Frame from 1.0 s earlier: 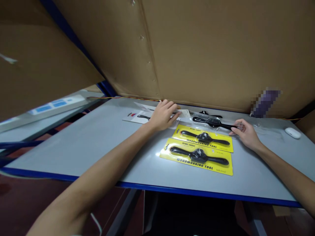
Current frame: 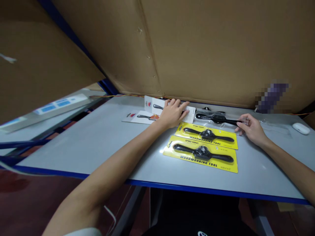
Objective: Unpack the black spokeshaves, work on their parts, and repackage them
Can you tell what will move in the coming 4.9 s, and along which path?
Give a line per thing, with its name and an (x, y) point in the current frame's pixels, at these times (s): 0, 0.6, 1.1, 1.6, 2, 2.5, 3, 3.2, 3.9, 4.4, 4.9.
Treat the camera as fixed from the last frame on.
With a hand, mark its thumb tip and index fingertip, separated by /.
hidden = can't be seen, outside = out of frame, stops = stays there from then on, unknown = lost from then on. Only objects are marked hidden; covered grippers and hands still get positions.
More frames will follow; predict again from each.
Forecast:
yellow and white backing card: (170, 109) (167, 111) (167, 112) (167, 111) (172, 112) (170, 111) (179, 112) (188, 113) (200, 118) (210, 121) (211, 122)
black spokeshave: (218, 119) (218, 119) (218, 118) (218, 118) (218, 120) (217, 119) (218, 119) (218, 120) (231, 123) hidden hidden
clear plastic blister shell: (219, 117) (218, 117) (218, 118) (219, 117) (218, 119) (218, 118) (218, 118) (219, 118) (232, 122) hidden hidden
left hand: (188, 111)/(188, 104) (187, 113)/(187, 106) (187, 113)/(187, 107) (189, 113)/(189, 107) (192, 113)/(191, 109) (155, 97)/(157, 100) (161, 95)/(162, 96) (169, 100)/(171, 99) (182, 106)/(183, 104) (191, 112)/(192, 108) (187, 114)/(188, 107)

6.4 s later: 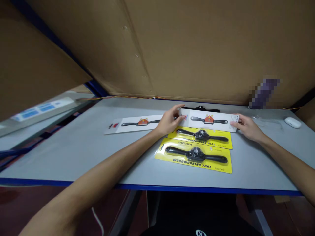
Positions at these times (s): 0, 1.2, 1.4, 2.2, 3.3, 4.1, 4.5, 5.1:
yellow and white backing card: (209, 120) (206, 128) (207, 128) (206, 124) stops
clear plastic blister shell: (268, 123) (268, 123) (268, 123) (268, 123) (200, 106) stops
left hand: (185, 116)/(185, 106) (183, 118)/(181, 122) (183, 115)/(181, 120) (170, 110)/(168, 112) (174, 99)/(173, 106) (183, 110)/(181, 110) (185, 111)/(181, 110) (185, 113)/(187, 107)
right hand: (228, 123)/(226, 118) (227, 135)/(220, 122) (227, 139)/(220, 123) (237, 124)/(229, 116) (198, 112)/(194, 102) (212, 112)/(211, 111) (212, 112)/(212, 112) (212, 109)/(211, 110)

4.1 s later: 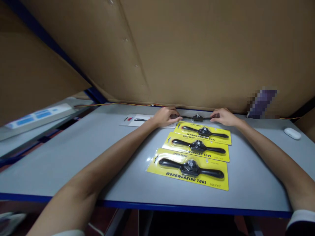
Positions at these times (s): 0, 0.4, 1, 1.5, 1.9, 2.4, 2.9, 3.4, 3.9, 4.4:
left hand: (181, 118)/(179, 118) (182, 120)/(179, 118) (182, 121)/(185, 115) (180, 116)/(186, 113) (182, 113)/(183, 110) (183, 110)/(182, 112) (182, 110)/(181, 111) (181, 111)/(180, 103) (182, 113)/(182, 106) (185, 114)/(185, 103)
right hand: (210, 121)/(209, 120) (210, 121)/(210, 120) (210, 117)/(209, 119) (211, 126)/(208, 118) (211, 117)/(209, 114) (212, 124)/(216, 100) (211, 122)/(217, 100) (211, 119)/(213, 112) (213, 116)/(214, 106) (213, 115)/(212, 112)

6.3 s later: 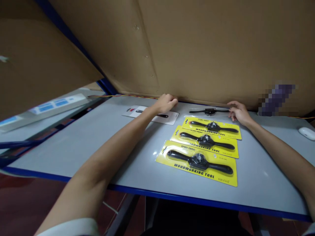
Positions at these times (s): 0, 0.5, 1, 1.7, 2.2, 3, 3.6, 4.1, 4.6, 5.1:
yellow and white backing card: (151, 115) (150, 111) (158, 111) (159, 113) (159, 114) (158, 114) (158, 114) (163, 114) (173, 110) (189, 112)
black spokeshave: (210, 111) (209, 109) (208, 109) (209, 109) (210, 109) (211, 109) (209, 110) (209, 109) (214, 106) (221, 106)
clear plastic blister shell: (210, 109) (208, 109) (208, 107) (209, 106) (210, 107) (210, 106) (209, 107) (209, 107) (214, 104) (221, 104)
right hand: (228, 110)/(227, 105) (226, 109)/(228, 103) (225, 109)/(227, 104) (225, 107)/(228, 103) (226, 106)/(229, 102) (226, 106)/(230, 102) (225, 106)/(229, 102) (224, 106)/(226, 106) (229, 102)/(231, 103) (225, 105)/(227, 105)

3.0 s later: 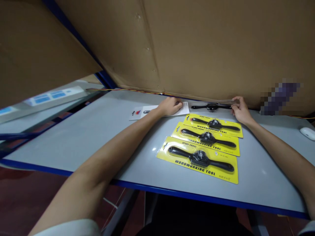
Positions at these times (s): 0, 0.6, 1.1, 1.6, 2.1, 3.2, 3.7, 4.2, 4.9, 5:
yellow and white backing card: (159, 110) (160, 110) (165, 110) (175, 106) (191, 108) (207, 108) (208, 107) (208, 107) (212, 113) (212, 114)
black spokeshave: (213, 107) (211, 107) (211, 107) (216, 104) (223, 104) hidden hidden hidden (212, 111) (212, 112)
clear plastic blister shell: (212, 104) (211, 105) (211, 105) (216, 102) (223, 103) hidden hidden hidden (211, 112) (212, 113)
left hand: (181, 104)/(180, 107) (182, 103)/(182, 106) (187, 100)/(187, 102) (176, 100)/(170, 105) (189, 103)/(183, 104) (186, 101)/(184, 102) (190, 107)/(186, 106) (191, 107)/(186, 106) (189, 111)/(190, 111) (189, 113)/(191, 112)
right hand: (228, 105)/(232, 100) (227, 105)/(232, 100) (227, 105)/(228, 104) (231, 100)/(234, 101) (227, 104)/(229, 104) (223, 107)/(228, 106) stops

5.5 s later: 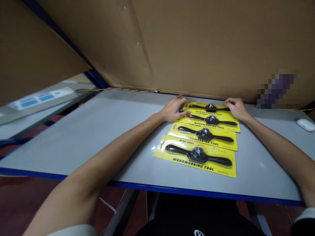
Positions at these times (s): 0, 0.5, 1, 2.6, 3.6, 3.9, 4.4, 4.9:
yellow and white backing card: (210, 109) (209, 109) (209, 109) (205, 105) (205, 103) (203, 103) (200, 102) (177, 97)
black spokeshave: (211, 108) (210, 107) (210, 107) (205, 103) hidden hidden hidden (208, 102)
clear plastic blister shell: (210, 108) (210, 108) (209, 108) (205, 103) hidden hidden hidden (211, 101)
left hand: (190, 112)/(190, 106) (188, 111)/(190, 106) (189, 110)/(190, 107) (187, 104)/(184, 109) (187, 101)/(184, 98) (185, 101)/(181, 94) (177, 98)/(175, 92) (151, 91)/(152, 87)
right hand: (225, 103)/(223, 106) (223, 106)/(221, 107) (221, 107)/(218, 108) (218, 105)/(219, 107) (222, 106)/(224, 103) stops

